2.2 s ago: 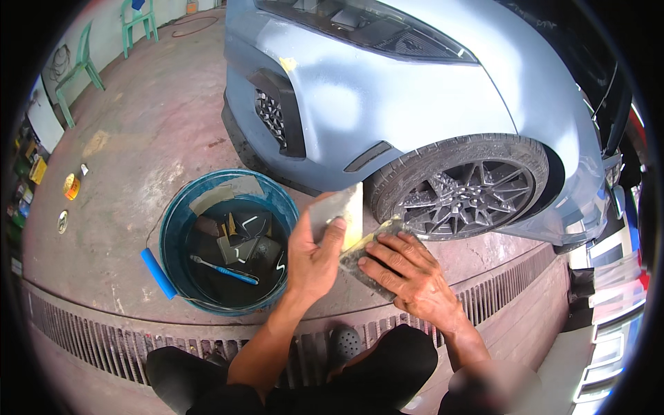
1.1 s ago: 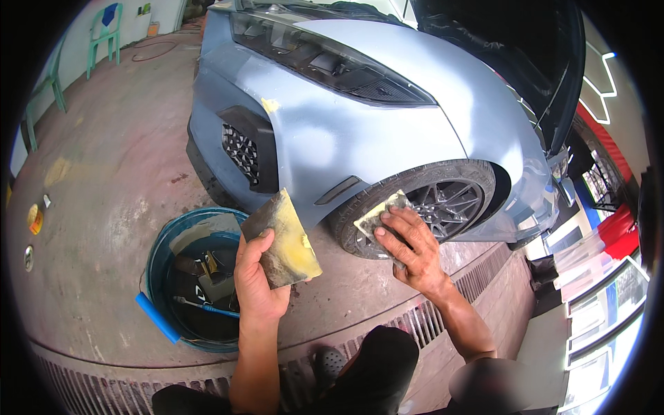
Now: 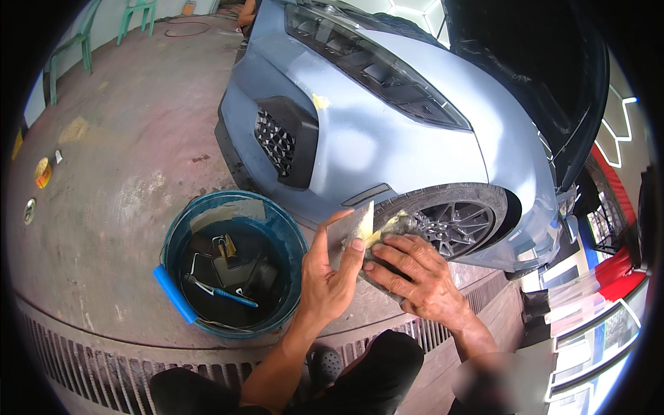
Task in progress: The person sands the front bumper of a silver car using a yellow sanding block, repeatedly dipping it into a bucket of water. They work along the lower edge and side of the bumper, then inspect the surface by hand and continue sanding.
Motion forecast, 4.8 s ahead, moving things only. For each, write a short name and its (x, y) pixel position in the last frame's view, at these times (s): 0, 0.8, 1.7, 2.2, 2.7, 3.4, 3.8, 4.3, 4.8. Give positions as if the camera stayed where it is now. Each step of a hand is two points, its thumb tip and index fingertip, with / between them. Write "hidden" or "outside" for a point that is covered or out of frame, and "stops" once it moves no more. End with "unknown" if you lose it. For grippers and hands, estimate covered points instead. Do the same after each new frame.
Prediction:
smaller metal putty spreader with yellow filler: (354, 230) (321, 235) (241, 222) (238, 221) (241, 227) (257, 230) stops
larger metal putty spreader with yellow edge: (390, 244) (394, 234) (233, 140) (232, 142) (231, 152) (252, 153) (253, 151) (253, 153) (250, 156)
left hand: (348, 235)/(350, 214) (311, 231)/(318, 207) (222, 227)/(233, 194) (224, 223)/(234, 188) (214, 229)/(224, 202) (232, 230)/(241, 200) stops
right hand: (399, 282)/(371, 266) (408, 259)/(404, 237) (345, 119)/(363, 74) (345, 109)/(351, 65) (395, 140)/(425, 107) (380, 114)/(410, 87) (378, 110)/(411, 83) (381, 117)/(404, 85) (390, 103)/(416, 79)

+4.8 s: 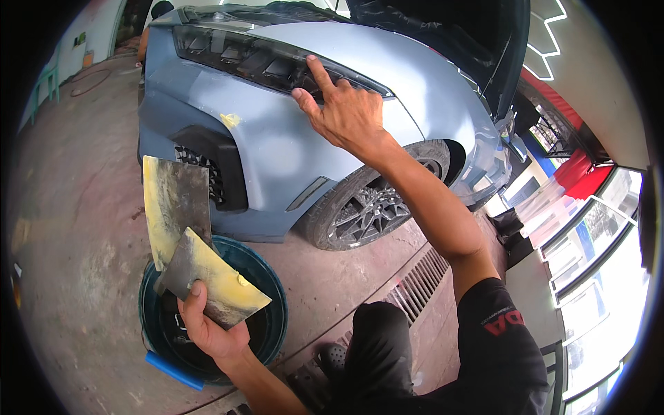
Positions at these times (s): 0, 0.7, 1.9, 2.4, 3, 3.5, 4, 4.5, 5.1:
smaller metal putty spreader with yellow filler: (213, 280) (215, 280) (319, 268) (294, 231) (343, 245) (343, 262) (306, 270) (338, 261) (333, 268)
larger metal putty spreader with yellow edge: (177, 209) (180, 209) (378, 230) (365, 267) (391, 217) (345, 213) (305, 212) (338, 210) (333, 218)
left hand: (191, 290)/(189, 260) (193, 289)/(190, 260) (313, 262)/(303, 245) (291, 239)/(289, 226) (344, 235)/(336, 221) (352, 255)/(328, 231) (314, 259)/(285, 237) (347, 254)/(319, 231) (333, 265)/(323, 244)
right hand: (300, 98)/(320, 62) (325, 102)/(343, 73) (387, 245)/(381, 232) (361, 295)/(371, 288) (393, 221)/(383, 208) (456, 169)/(451, 165) (457, 131)/(468, 135) (427, 161)/(434, 153) (385, 231)/(360, 232)

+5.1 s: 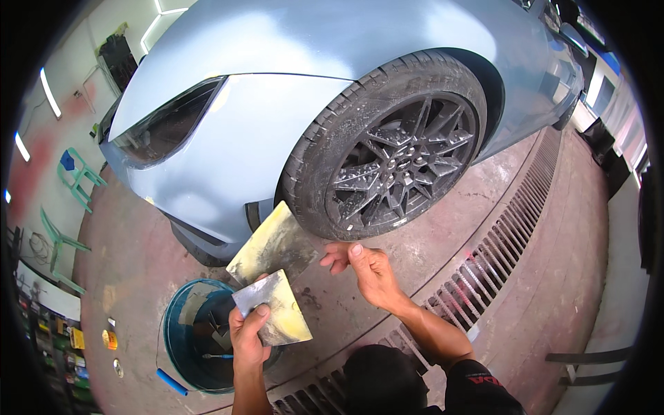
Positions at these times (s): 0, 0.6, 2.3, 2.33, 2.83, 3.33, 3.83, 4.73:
smaller metal putty spreader with yellow filler: (274, 309) (281, 322) (230, 312) (227, 306) (224, 293) stops
larger metal putty spreader with yellow edge: (273, 248) (311, 243) (294, 267) (297, 256) (272, 29) (266, 31) (262, 28) (268, 31)
left hand: (266, 310)/(266, 281) (271, 321)/(278, 307) (211, 311)/(218, 288) (207, 309)/(213, 286) (210, 292)/(212, 278) stops
right hand: (348, 248)/(330, 247) (336, 235)/(319, 229) (315, 300)/(276, 298) (316, 283)/(275, 281) (305, 50)/(242, 73) (293, 40)/(234, 68) (291, 50)/(234, 53) (308, 47)/(241, 62)

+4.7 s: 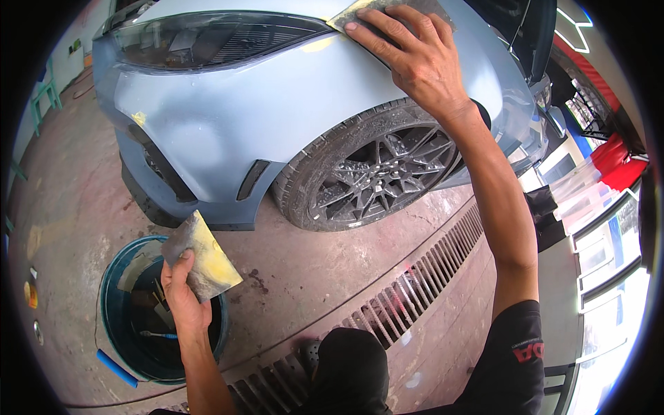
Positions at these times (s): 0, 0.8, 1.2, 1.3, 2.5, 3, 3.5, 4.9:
smaller metal putty spreader with yellow filler: (201, 256) (201, 256) (204, 254) (203, 254) (203, 253) (203, 253) (204, 252) (218, 271)
larger metal putty spreader with yellow edge: (388, 21) (407, 30) (436, 52) (419, 60) (392, 48) (386, 46) (393, 46) (267, 253)
right hand: (401, 51)/(353, 28) (412, 55)/(377, 32) (433, 41)/(445, 15) (413, 44)/(421, 21) (382, 38)/(390, 13) (384, 28)/(385, 12) (390, 25)/(395, 16) (297, 272)/(259, 264)

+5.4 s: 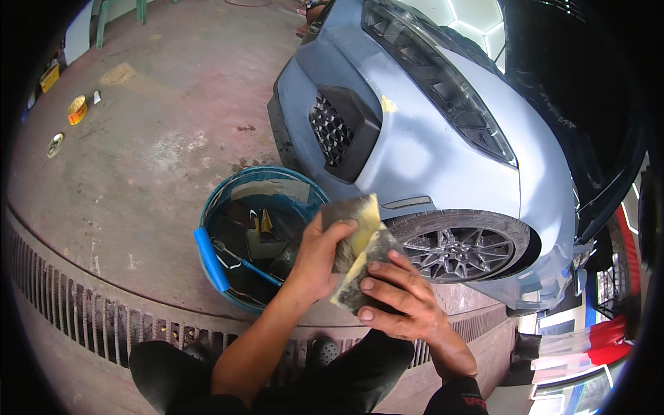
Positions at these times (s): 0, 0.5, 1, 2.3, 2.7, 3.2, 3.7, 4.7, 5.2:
smaller metal putty spreader with yellow filler: (351, 226) (324, 239) (368, 266) hidden hidden hidden hidden hidden hidden
larger metal putty spreader with yellow edge: (369, 275) (381, 252) (444, 206) hidden hidden hidden hidden hidden hidden
left hand: (348, 221)/(349, 207) (314, 231)/(317, 215) (353, 259)/(325, 252) unknown
right hand: (361, 315)/(351, 309) (385, 274)/(383, 259) (481, 219)/(460, 184) unknown

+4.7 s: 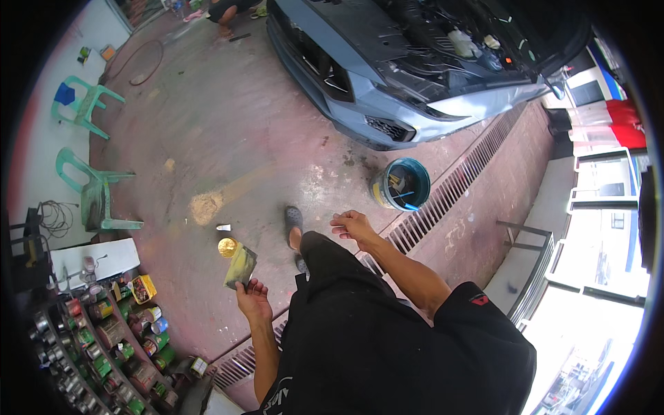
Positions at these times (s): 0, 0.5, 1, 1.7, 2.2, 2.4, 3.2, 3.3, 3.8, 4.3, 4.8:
smaller metal putty spreader with yellow filler: (239, 268) (186, 266) (162, 245) (194, 276) (241, 294) (239, 296) (230, 271) (231, 272) (229, 272) (222, 263) (212, 254)
larger metal putty spreader with yellow edge: (243, 261) (189, 262) (164, 242) (196, 275) (242, 294) (239, 296) (231, 271) (232, 271) (230, 272) (223, 261) (214, 252)
round metal can lid: (243, 272) (243, 272) (243, 272) (243, 272) (248, 274) (246, 275) (229, 249) (230, 249) (230, 251) (223, 253) (217, 251)
left hand: (235, 282)/(245, 278) (182, 272)/(181, 274) (150, 253)/(148, 252) (185, 267)/(188, 268) (239, 277)/(238, 277) (237, 279)/(238, 279) (225, 256)/(225, 257) (225, 257)/(225, 258) (224, 257)/(225, 259) (203, 258)/(211, 260) (196, 250)/(203, 253)
right hand: (336, 213)/(335, 218) (270, 184)/(271, 193) (260, 199)/(264, 203) (254, 260)/(256, 263) (257, 271)/(261, 278) (255, 270)/(258, 276) (235, 250)/(236, 243) (235, 251)/(236, 243) (234, 251)/(238, 244) (229, 254)/(231, 253) (226, 238)/(229, 231)

